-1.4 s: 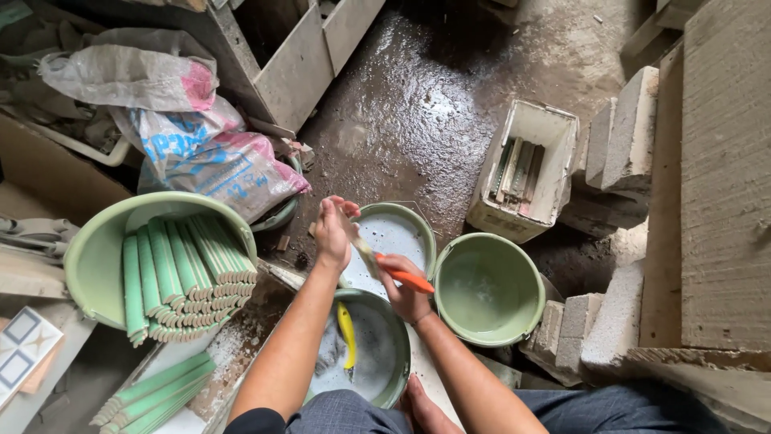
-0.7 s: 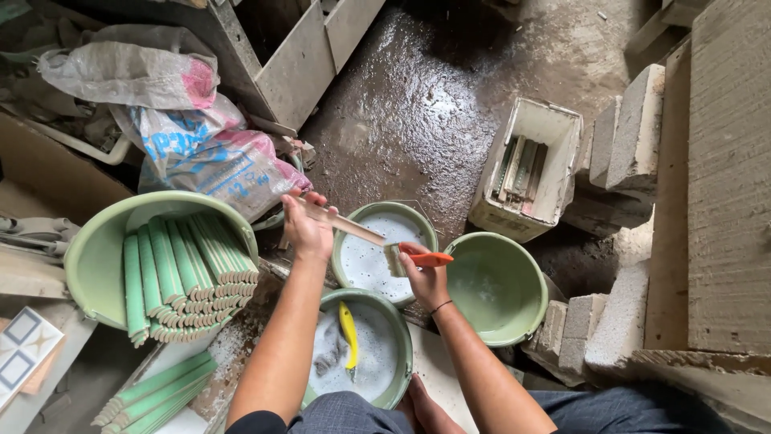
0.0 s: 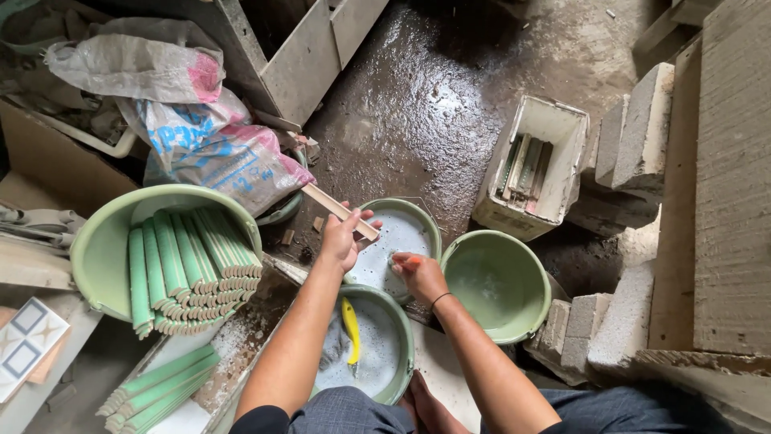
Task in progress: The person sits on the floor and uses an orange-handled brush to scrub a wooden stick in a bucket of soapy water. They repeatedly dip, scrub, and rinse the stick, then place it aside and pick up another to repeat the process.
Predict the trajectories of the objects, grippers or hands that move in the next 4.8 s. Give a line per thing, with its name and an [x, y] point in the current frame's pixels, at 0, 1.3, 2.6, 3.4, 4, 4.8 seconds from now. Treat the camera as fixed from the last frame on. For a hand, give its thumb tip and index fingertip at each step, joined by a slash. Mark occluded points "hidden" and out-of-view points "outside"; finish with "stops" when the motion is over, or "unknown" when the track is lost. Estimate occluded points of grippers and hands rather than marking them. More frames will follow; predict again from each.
orange-handled brush: [406, 263] [416, 263] [411, 268] [412, 259] [434, 243] [411, 233]
green and tan stick: [341, 211] [352, 205] [343, 198] [359, 199] [360, 195] [383, 207]
left hand: [356, 211]/[346, 203] [375, 212]/[360, 200] [369, 209]/[355, 196] [366, 202]/[378, 200] [373, 223]/[369, 201] [372, 220]/[382, 212]
right hand: [393, 265]/[392, 258] [396, 254]/[402, 242] [392, 262]/[395, 250] [397, 255]/[398, 242] [413, 235]/[416, 222] [388, 223]/[387, 210]

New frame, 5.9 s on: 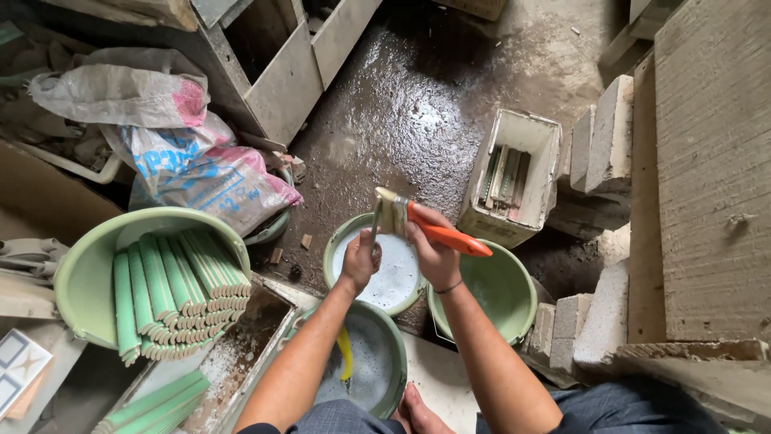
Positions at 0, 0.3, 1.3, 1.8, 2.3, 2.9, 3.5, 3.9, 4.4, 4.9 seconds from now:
orange-handled brush: [432, 229] [425, 232] [421, 277] [418, 280] [451, 264] [453, 261] [445, 263] [406, 277] [403, 252] [414, 237]
green and tan stick: [375, 227] [371, 231] [302, 278] [299, 336] [294, 367] hidden hidden hidden hidden hidden
green and tan stick: hidden hidden hidden hidden hidden hidden hidden [366, 258] [377, 262] [378, 269]
left hand: [364, 224]/[385, 247] [358, 217]/[391, 223] [288, 277]/[314, 256] [299, 324]/[299, 313] [319, 284]/[323, 276] [373, 276]/[377, 248] [360, 257]/[357, 254] [361, 256]/[362, 251] [376, 259]/[381, 253] [379, 277]/[380, 268]
right hand: [409, 221]/[413, 205] [402, 230]/[407, 213] [401, 281]/[396, 270] [395, 283]/[392, 271] [430, 254]/[436, 240] [432, 250]/[443, 238] [424, 253]/[434, 240] [392, 280]/[388, 270] [387, 260]/[383, 243] [409, 248]/[399, 237]

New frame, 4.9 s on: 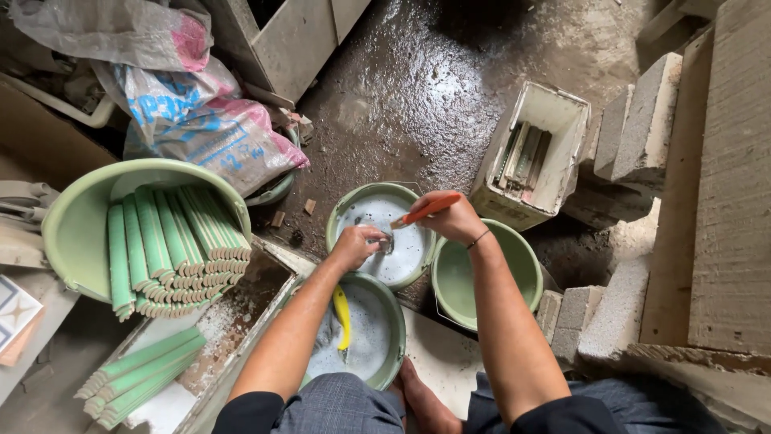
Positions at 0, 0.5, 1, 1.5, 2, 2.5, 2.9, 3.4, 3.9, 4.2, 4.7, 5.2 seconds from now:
orange-handled brush: [424, 211] [412, 225] [412, 223] [413, 214] [404, 219] [410, 216] [416, 208] [415, 206] [414, 233] [408, 223] [413, 228] [420, 226]
green and tan stick: [382, 241] [377, 247] [377, 244] [372, 233] [372, 242] [373, 243] [376, 243] [377, 241] [366, 223] [375, 221] [386, 223] [389, 224]
left hand: [382, 249]/[384, 240] [379, 251]/[384, 248] [378, 251]/[382, 244] [373, 242]/[374, 236] [373, 246]/[378, 241] [372, 248]/[379, 240] [374, 247]/[377, 240] [375, 244]/[378, 239] [361, 211]/[359, 207] [369, 211]/[368, 198] [373, 205]/[378, 201] [367, 198]/[371, 185]
right hand: [417, 223]/[408, 210] [407, 239]/[399, 225] [404, 241]/[396, 225] [397, 220]/[400, 207] [383, 233]/[387, 224] [388, 223]/[393, 216] [401, 211]/[406, 206] [400, 208]/[405, 205] [404, 223]/[409, 225] [398, 221]/[404, 212] [394, 220]/[401, 211] [402, 225]/[408, 216]

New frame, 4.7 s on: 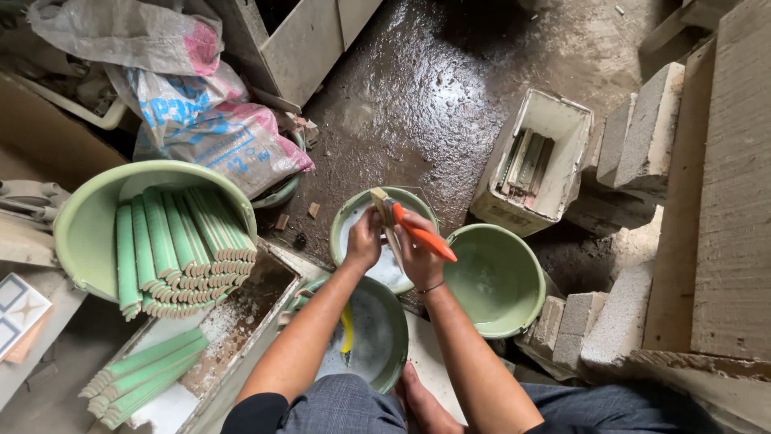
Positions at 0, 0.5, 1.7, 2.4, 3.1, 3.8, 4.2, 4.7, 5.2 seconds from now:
orange-handled brush: [416, 233] [422, 231] [454, 199] [417, 245] [402, 240] [414, 233] [409, 235] [416, 234] [423, 239]
green and tan stick: [389, 228] [391, 229] [408, 215] [359, 226] [357, 238] [343, 230] [352, 235] [356, 234] [359, 232]
left hand: [376, 210]/[381, 207] [371, 204]/[374, 190] [407, 188]/[405, 172] [337, 217]/[335, 195] [339, 231]/[340, 214] [326, 226]/[327, 205] [335, 231]/[335, 211] [344, 232]/[340, 213] [353, 232]/[348, 212]
right hand: [397, 225]/[404, 216] [405, 230]/[411, 221] [426, 197]/[439, 173] [396, 251]/[397, 236] [377, 248]/[377, 229] [399, 245]/[398, 228] [393, 245]/[392, 230] [401, 224]/[395, 228] [417, 228]/[409, 235]

